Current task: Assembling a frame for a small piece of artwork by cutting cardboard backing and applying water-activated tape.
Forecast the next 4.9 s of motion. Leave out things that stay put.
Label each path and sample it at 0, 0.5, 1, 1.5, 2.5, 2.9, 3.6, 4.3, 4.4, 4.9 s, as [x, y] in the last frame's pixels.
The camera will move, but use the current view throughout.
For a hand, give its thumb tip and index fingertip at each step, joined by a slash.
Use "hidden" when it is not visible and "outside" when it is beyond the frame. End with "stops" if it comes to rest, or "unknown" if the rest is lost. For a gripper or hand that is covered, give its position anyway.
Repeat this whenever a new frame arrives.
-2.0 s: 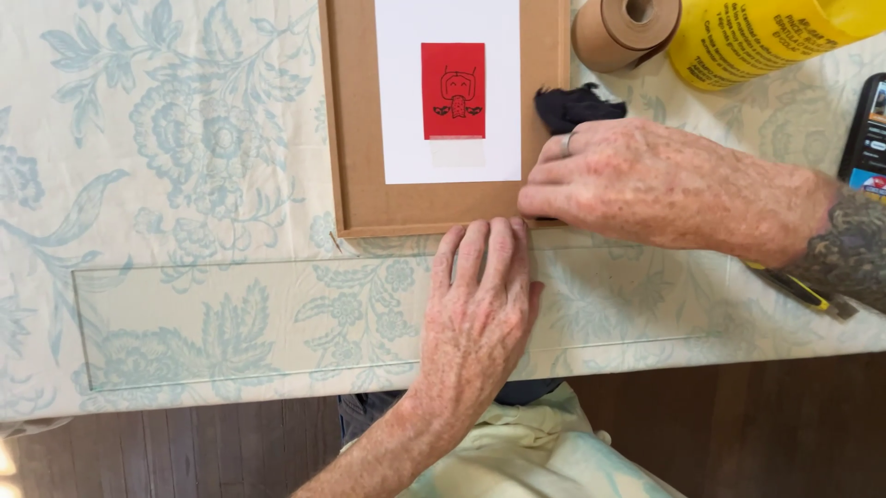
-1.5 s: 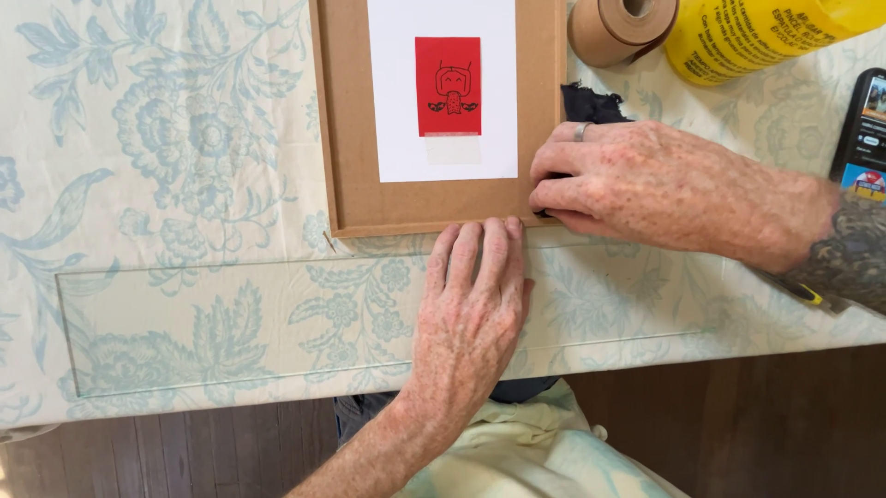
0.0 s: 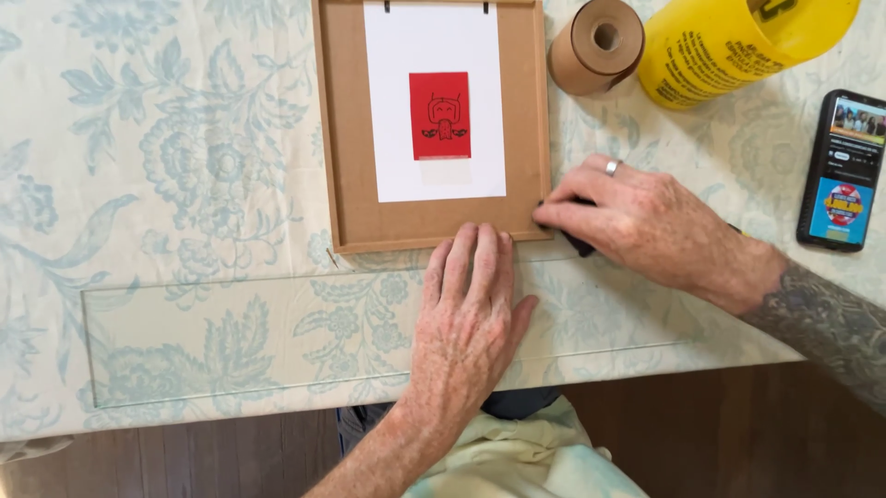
wooden picture frame with red artwork: [435, 119] [435, 119] [441, 127] outside [429, 111] [428, 103] stops
black cloth: [576, 238] [654, 195] [688, 189] stops
left hand: [528, 297]/[501, 232] [554, 327]/[512, 250] [484, 283]/[464, 249] [429, 254]/[358, 182] outside outside [235, 54]/outside [321, 66]/[311, 50] [300, 74]/[285, 10] [358, 64]/[353, 42]
right hand: [563, 210]/[541, 203] [652, 167]/[646, 130] [398, 31]/outside outside [509, 282]/[467, 226] [559, 289]/[560, 237] [497, 293]/[526, 206] [495, 295]/[533, 201] stops

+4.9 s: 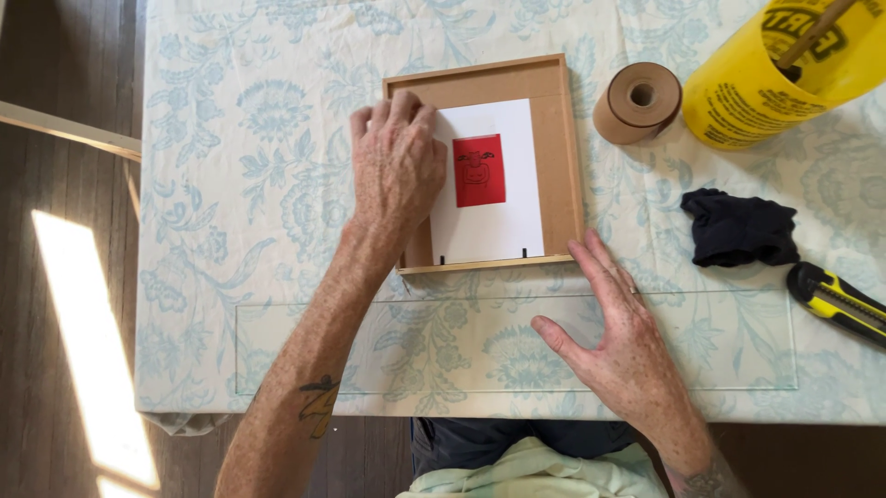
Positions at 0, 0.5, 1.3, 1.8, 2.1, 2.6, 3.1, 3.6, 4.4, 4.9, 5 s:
roll of brown paper tape: [637, 102] [637, 102] [637, 102] [637, 102] [642, 103] [680, 187] [613, 235] [558, 245] [519, 251] [530, 249] [531, 248]
left hand: [430, 139]/[427, 123] [546, 118]/[545, 107] [649, 150]/[657, 47] [648, 148]/[657, 39] [643, 140]/[654, 28] [705, 216]/[676, 105] [541, 186]/[557, 172] [443, 216]/[441, 201] [404, 264]/[391, 243] [388, 268]/[381, 247] [387, 266]/[380, 247]
right hand: [538, 325]/[573, 244] [541, 325]/[575, 243] [576, 332]/[610, 251] [591, 340]/[620, 261] [610, 347]/[638, 270] [611, 285]/[729, 203] [581, 272]/[628, 212] [537, 283]/[564, 202] [510, 285]/[497, 220] [514, 283]/[512, 222] [513, 281]/[513, 219]

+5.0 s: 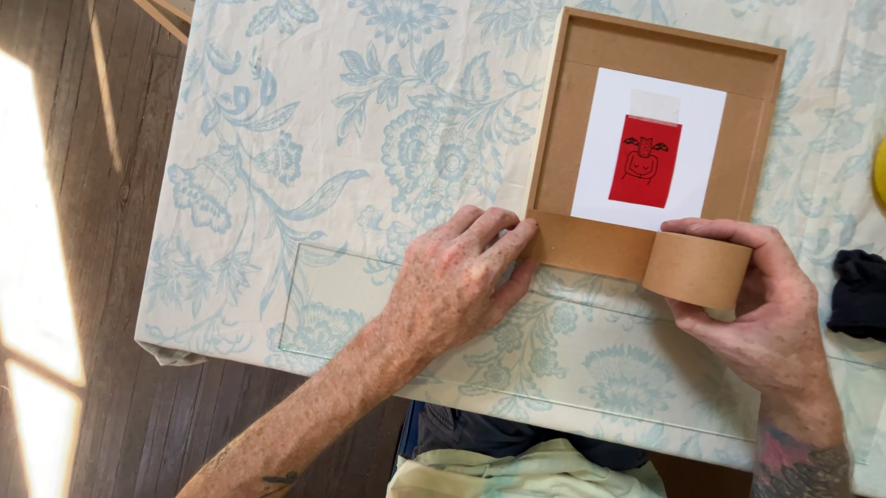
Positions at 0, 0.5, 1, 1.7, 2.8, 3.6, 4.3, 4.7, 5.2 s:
roll of brown paper tape: [696, 270] [696, 269] [696, 269] [694, 268] [694, 269] [694, 271] [816, 284] [818, 285] [802, 284]
left hand: [529, 248]/[531, 224] [530, 245]/[527, 227] [526, 242]/[527, 225] [526, 243]/[525, 227] [516, 247]/[519, 233] [515, 246]/[524, 231] [524, 250]/[526, 241] stops
right hand: [661, 300]/[694, 234] [658, 298]/[692, 232] [659, 299]/[694, 233] [659, 298]/[693, 232] [659, 301]/[689, 231] [669, 309]/[687, 231] [781, 320]/[799, 245] [785, 316]/[801, 254] [772, 319]/[792, 249]

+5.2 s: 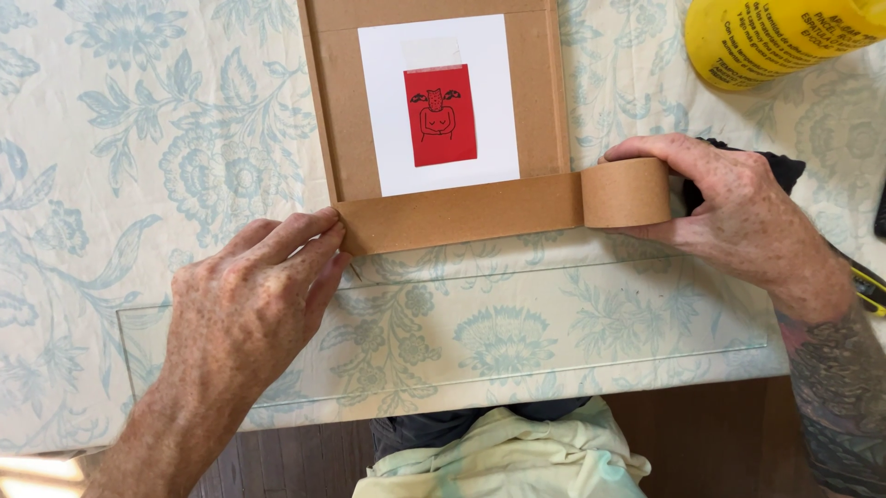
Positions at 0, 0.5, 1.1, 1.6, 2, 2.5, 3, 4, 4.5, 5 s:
roll of brown paper tape: [626, 192] [613, 195] [606, 198] [605, 199] [605, 198] [604, 200] [625, 190] [671, 196] [695, 210] [682, 178]
left hand: [332, 247]/[334, 236] [330, 245]/[332, 233] [329, 242]/[330, 228] [328, 243]/[330, 229] [329, 242]/[330, 229] [333, 247]/[330, 227] [410, 207]/[414, 179] [583, 285]/[581, 237] [650, 356]/[627, 297] [677, 273]/[691, 232]
right hand: [620, 235]/[613, 157] [613, 233]/[603, 148] [602, 228]/[595, 134] [606, 232]/[591, 130] [609, 241]/[591, 128] [612, 240]/[589, 128] [607, 232]/[631, 104] [675, 217]/[688, 146] [733, 240]/[732, 209] [704, 258]/[706, 226]

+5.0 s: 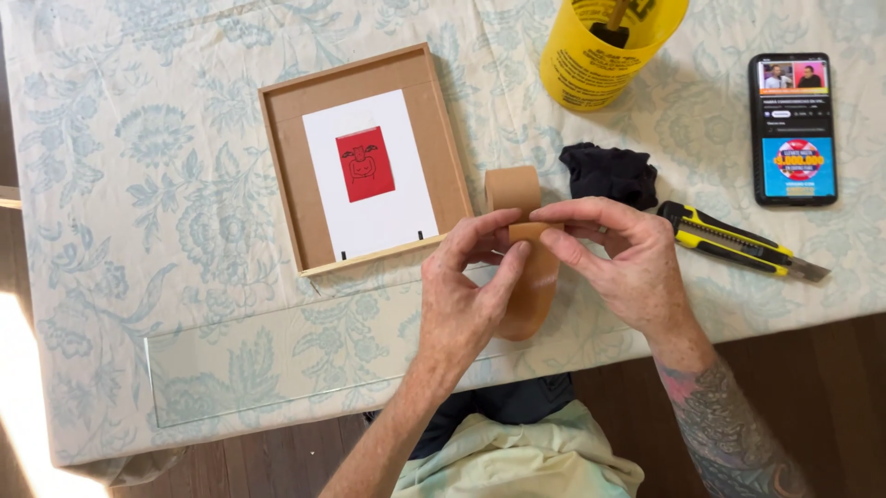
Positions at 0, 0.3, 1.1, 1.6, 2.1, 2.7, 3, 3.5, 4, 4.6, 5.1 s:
left hand: [520, 248]/[520, 216] [523, 220]/[512, 190] [516, 202]/[509, 181] [525, 186]/[525, 181] [533, 207]/[531, 199] [537, 212]/[540, 203] [484, 210]/[490, 205] [532, 218]/[533, 220] [517, 220]/[522, 223] [505, 226]/[503, 232] [520, 232]/[523, 235]
right hand: [544, 236]/[541, 212] [541, 218]/[546, 193] [542, 179]/[554, 157] [543, 185]/[551, 169] [583, 201]/[581, 197] [549, 207]/[549, 201] [556, 211]/[557, 204] [542, 212]/[541, 208] [555, 226]/[555, 204] [548, 223]/[543, 221] [533, 236]/[535, 237]

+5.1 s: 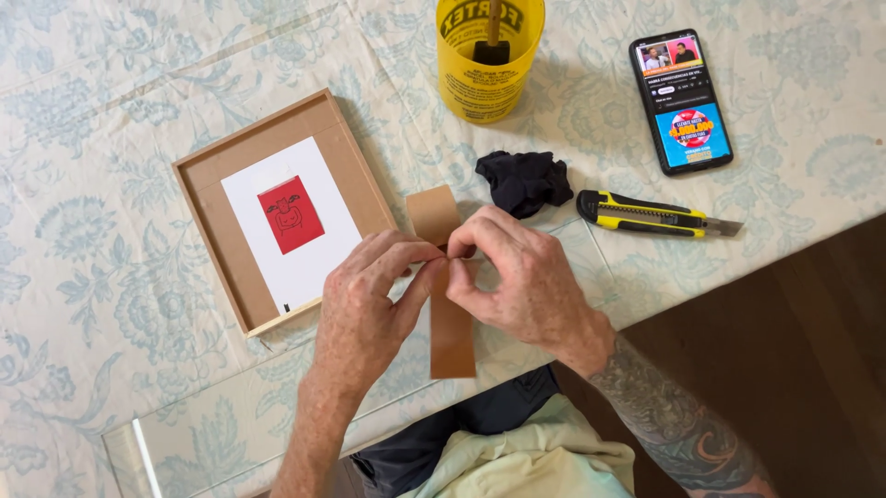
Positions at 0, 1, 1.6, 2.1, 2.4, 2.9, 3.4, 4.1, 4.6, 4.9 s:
yellow and black utility knife: [653, 216] [660, 210] [641, 183] [571, 183] [562, 178] [558, 176] [597, 195] [551, 180] [572, 167] [572, 184]
left hand: [434, 257]/[437, 260] [413, 270]/[424, 255] [429, 275]/[434, 255] [442, 264]/[445, 247] [444, 260]/[444, 243] [445, 259]/[429, 234] [437, 269]/[430, 240] [451, 275]/[434, 232] [438, 275]/[426, 239] [442, 282]/[428, 242]
right hand: [450, 257]/[451, 258] [651, 244]/[658, 176] [622, 187]/[622, 180] [548, 175]/[551, 188] [543, 170]/[546, 179] [561, 158]/[558, 172] [581, 185]/[588, 188] [534, 172]/[534, 181] [569, 145]/[569, 168] [558, 167]/[562, 178]

